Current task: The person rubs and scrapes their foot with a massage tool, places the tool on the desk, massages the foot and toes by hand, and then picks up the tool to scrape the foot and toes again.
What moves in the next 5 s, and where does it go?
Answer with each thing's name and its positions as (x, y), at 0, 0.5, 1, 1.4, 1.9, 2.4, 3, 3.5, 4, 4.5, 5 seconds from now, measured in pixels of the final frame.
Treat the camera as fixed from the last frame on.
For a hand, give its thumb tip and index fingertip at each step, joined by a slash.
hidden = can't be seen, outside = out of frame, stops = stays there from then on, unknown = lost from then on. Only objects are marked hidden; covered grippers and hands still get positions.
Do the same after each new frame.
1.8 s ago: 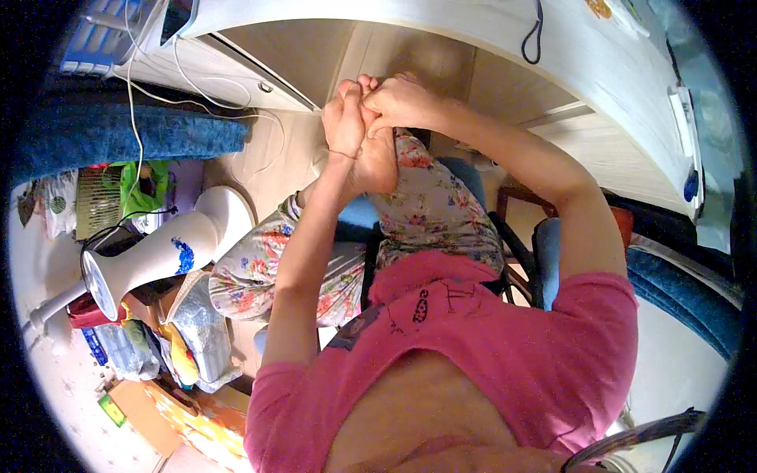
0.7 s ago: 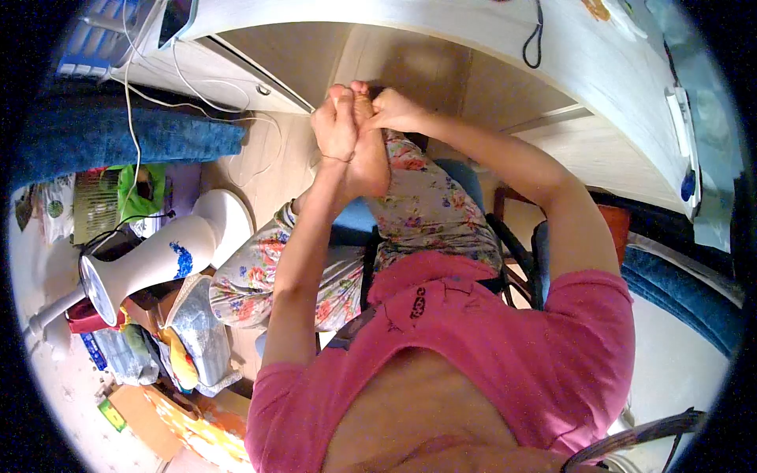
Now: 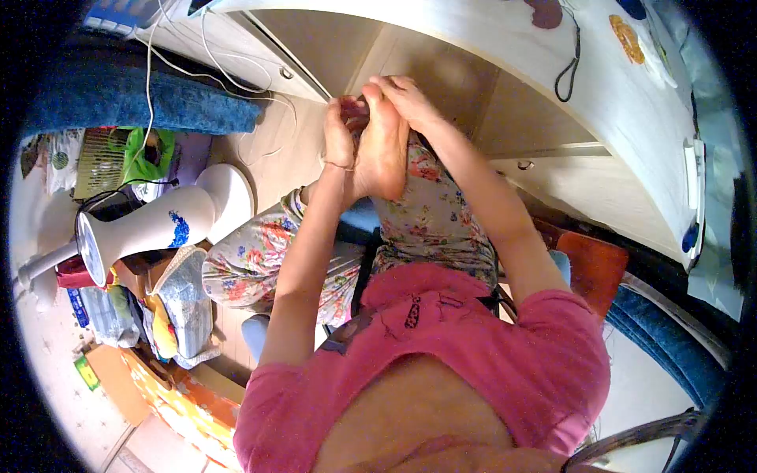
left hand: (334, 99)/(356, 101) (344, 102)/(368, 107) (350, 105)/(370, 108) (392, 85)/(389, 84) (378, 88)/(376, 91) (371, 87)/(370, 90) (375, 89)/(375, 93) (378, 90)/(378, 93) (377, 85)/(388, 75) (395, 80)/(401, 81) (384, 88)/(395, 81)
right hand: (372, 78)/(370, 91) (387, 83)/(383, 92) (392, 86)/(389, 85) (399, 80)/(396, 88) (391, 85)/(392, 88) (390, 88)/(389, 97) (403, 87)/(392, 91) (391, 87)/(388, 95) (381, 75)/(374, 85) (409, 73)/(401, 92) (378, 82)/(373, 77)

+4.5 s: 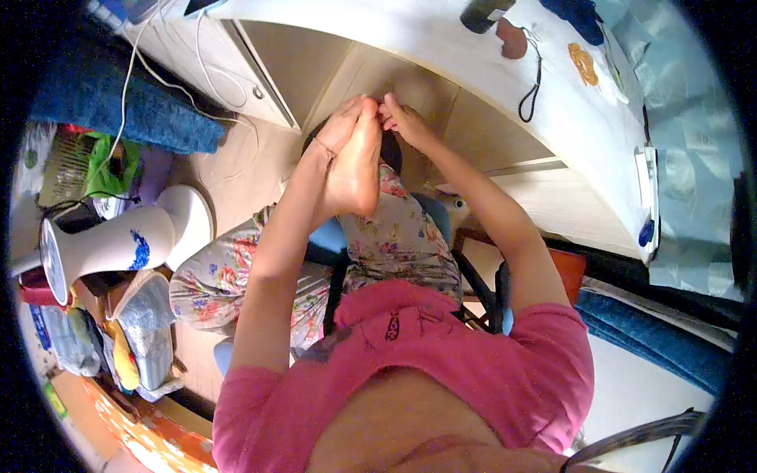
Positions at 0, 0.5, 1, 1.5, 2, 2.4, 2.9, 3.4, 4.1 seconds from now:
left hand: (372, 103)/(376, 104) (363, 109)/(373, 104) (369, 119)/(373, 116) (364, 122)/(367, 119) (370, 124)/(372, 124) (369, 124)/(373, 123) (359, 104)/(374, 111) (373, 138)/(378, 119) (359, 131)/(369, 117)
right hand: (386, 96)/(375, 115) (358, 104)/(354, 98) (379, 121)/(372, 108) (378, 123)/(372, 107) (378, 137)/(382, 134) (381, 136)/(382, 132) (375, 158)/(378, 157) (367, 134)/(367, 136) (363, 133)/(365, 138)

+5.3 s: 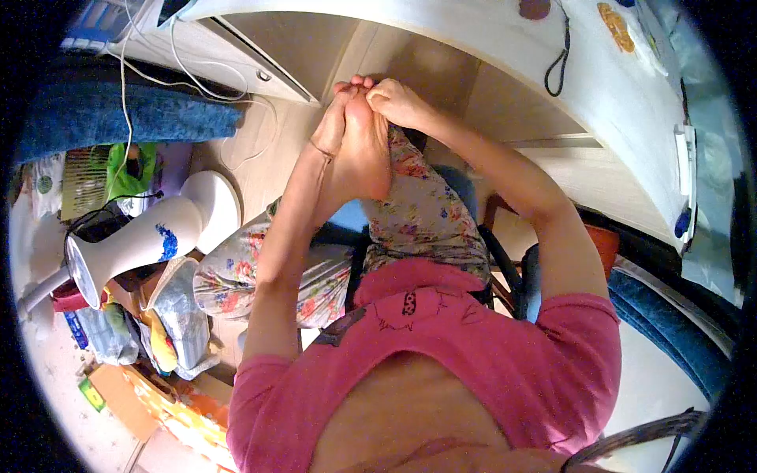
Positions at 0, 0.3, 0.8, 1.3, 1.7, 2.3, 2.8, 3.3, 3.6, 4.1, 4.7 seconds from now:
left hand: (355, 88)/(363, 85) (358, 85)/(361, 82) (383, 124)/(384, 92) (369, 125)/(376, 97) (368, 128)/(375, 104) (370, 131)/(373, 106) (372, 125)/(378, 98) (371, 133)/(375, 112) (366, 120)/(375, 100) (368, 125)/(376, 109) (367, 122)/(371, 110)
right hand: (370, 103)/(376, 109) (375, 100)/(385, 111) (384, 110)/(390, 115) (379, 115)/(386, 119) (378, 108)/(384, 115) (373, 101)/(379, 105) (381, 119)/(388, 124) (381, 110)/(386, 113) (376, 120)/(384, 128) (379, 116)/(386, 121) (371, 117)/(380, 120)

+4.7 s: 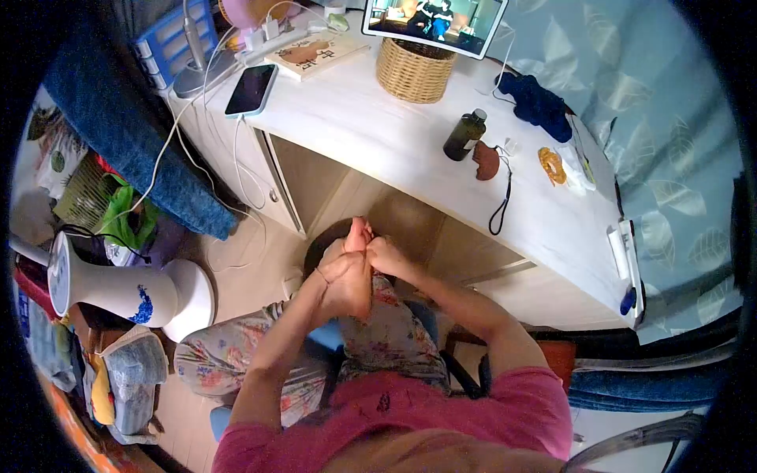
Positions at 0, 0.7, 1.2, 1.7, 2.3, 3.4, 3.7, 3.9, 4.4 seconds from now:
left hand: (359, 255)/(362, 247) (361, 258)/(359, 254) (358, 258)/(359, 252) (360, 254)/(359, 250) (375, 227)/(388, 233) (340, 240)/(358, 242) (324, 221)/(346, 230) (329, 224)/(347, 227) (332, 229)/(347, 230)
right hand: (364, 252)/(369, 256) (369, 243)/(373, 250) (368, 253)/(372, 256) (368, 250)/(372, 253) (387, 218)/(379, 213) (349, 243)/(347, 223) (332, 233)/(341, 221) (342, 237)/(352, 224) (359, 272)/(359, 258)

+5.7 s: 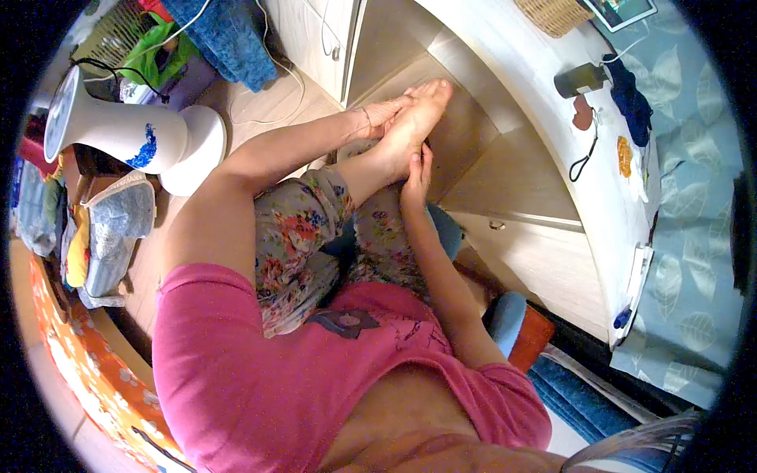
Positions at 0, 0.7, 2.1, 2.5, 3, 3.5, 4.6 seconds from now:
left hand: (414, 99)/(423, 109) (414, 102)/(425, 109) (416, 102)/(425, 109) (416, 104)/(427, 105) (409, 101)/(420, 109) (412, 95)/(425, 103) (428, 88)/(440, 98)

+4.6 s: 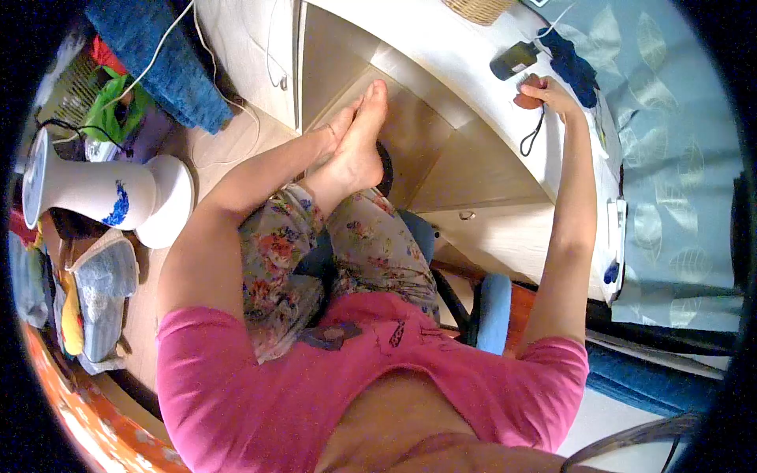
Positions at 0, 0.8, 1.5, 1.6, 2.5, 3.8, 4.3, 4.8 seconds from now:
brown gua sha massage comb with black cord: (529, 93) (519, 175) (419, 113) (406, 105) hidden (398, 83) (394, 89) (388, 97)
left hand: (373, 100)/(387, 107) (393, 93)/(401, 103) (407, 121)/(410, 133) (389, 110)/(398, 117) (366, 98)/(376, 102) (372, 101)/(379, 104) (371, 103)/(378, 107) (372, 106)/(377, 110)
right hand: (521, 87)/(531, 85) (544, 172)/(523, 150) (441, 101)/(432, 98) (424, 97)/(419, 94) (371, 92)/(384, 84) (379, 96)/(396, 84) (379, 99)/(395, 84) (375, 105)/(390, 89)

